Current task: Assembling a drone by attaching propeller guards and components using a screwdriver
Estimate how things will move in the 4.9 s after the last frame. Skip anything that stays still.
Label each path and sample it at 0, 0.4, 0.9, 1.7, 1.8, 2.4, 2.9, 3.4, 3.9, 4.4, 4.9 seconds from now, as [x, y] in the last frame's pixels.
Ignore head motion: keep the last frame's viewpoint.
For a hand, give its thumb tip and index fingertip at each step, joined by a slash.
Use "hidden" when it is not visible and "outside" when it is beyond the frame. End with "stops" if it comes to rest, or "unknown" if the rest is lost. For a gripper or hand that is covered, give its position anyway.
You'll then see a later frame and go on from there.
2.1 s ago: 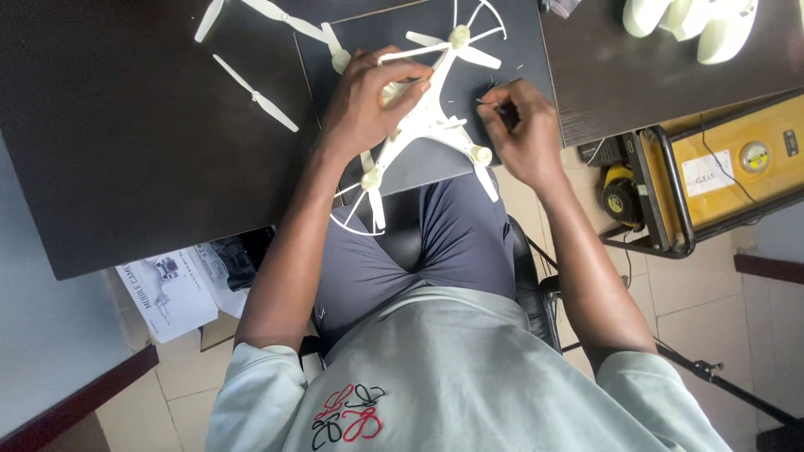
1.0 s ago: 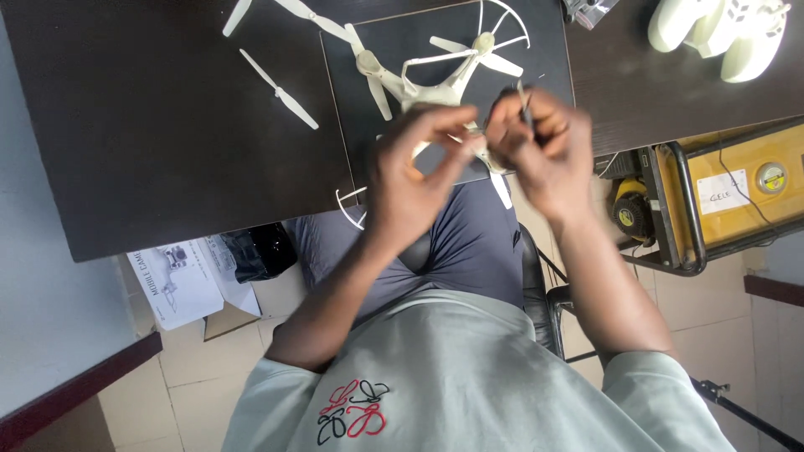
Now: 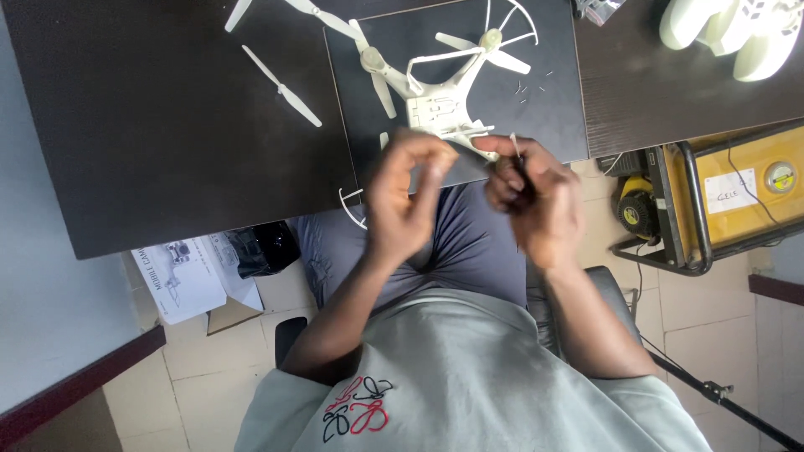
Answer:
small black screwdriver: [521, 166] [512, 173] [494, 173] [492, 181] [487, 181] [463, 110] [467, 93] [482, 91] [468, 85] [434, 84] [420, 87]
tiny metal screw: [464, 170] [447, 164] [447, 166] [447, 166] [445, 162] [431, 110] [437, 97] [445, 98] hidden hidden hidden
left hand: [436, 156]/[448, 150] [436, 164]/[445, 156] [438, 168]/[447, 160] [434, 171]/[443, 162] [432, 169]/[440, 161] [427, 114]/[427, 116] [433, 105]/[438, 97] [447, 111]/[439, 87] [402, 104]/[390, 79] [401, 106]/[401, 66] [407, 103]/[402, 64]
right hand: [519, 159]/[484, 149] [488, 172]/[496, 164] [472, 166]/[478, 164] [474, 177]/[475, 167] [472, 179]/[468, 168] [456, 117]/[453, 103] [458, 99]/[456, 89] [468, 99]/[461, 91] [461, 89]/[461, 83] [425, 87]/[431, 70] [418, 88]/[414, 75]

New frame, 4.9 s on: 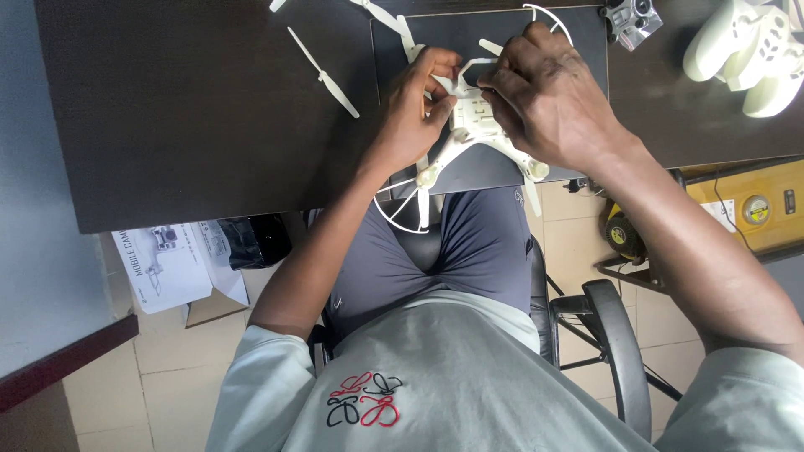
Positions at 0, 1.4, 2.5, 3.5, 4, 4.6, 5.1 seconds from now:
small black screwdriver: [484, 87] hidden hidden hidden hidden hidden [548, 115]
left hand: [454, 103]/[458, 64] [454, 103]/[457, 65] [453, 103]/[459, 65] [456, 95]/[455, 71] [455, 97]/[456, 84] [458, 93]/[454, 79] [434, 86]/[462, 89]
right hand: [483, 88]/[480, 75] [478, 89]/[478, 75] [479, 89]/[480, 77] [473, 87]/[481, 72] [476, 79]/[501, 85] [472, 83]/[507, 82] [547, 122]/[542, 104]

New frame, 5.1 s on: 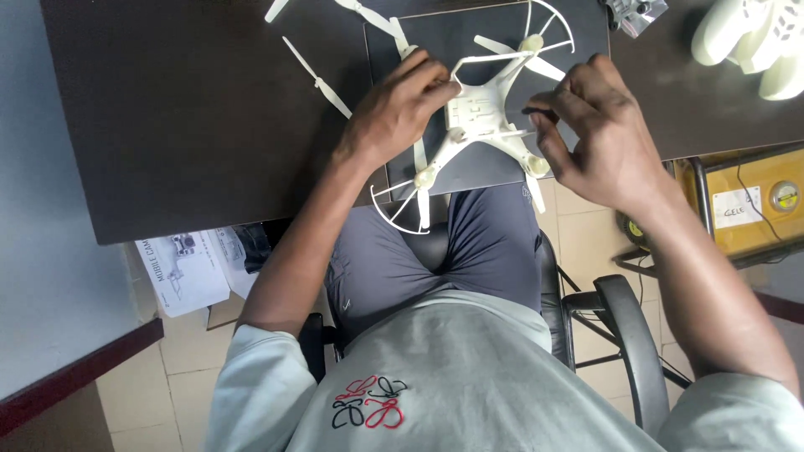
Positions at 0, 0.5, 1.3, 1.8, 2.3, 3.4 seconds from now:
small black screwdriver: [538, 110] [547, 119] [538, 107] [545, 111] [548, 114] [515, 97]
left hand: [425, 86]/[453, 88] [453, 90]/[446, 86] [473, 114]/[475, 95] [481, 114]/[482, 105] [491, 119]/[489, 107] [474, 103]/[462, 92]
right hand: [537, 118]/[531, 100] [548, 123]/[540, 112] [533, 109]/[532, 100] [537, 116]/[534, 102] [542, 121]/[533, 107] [507, 101]/[513, 90]

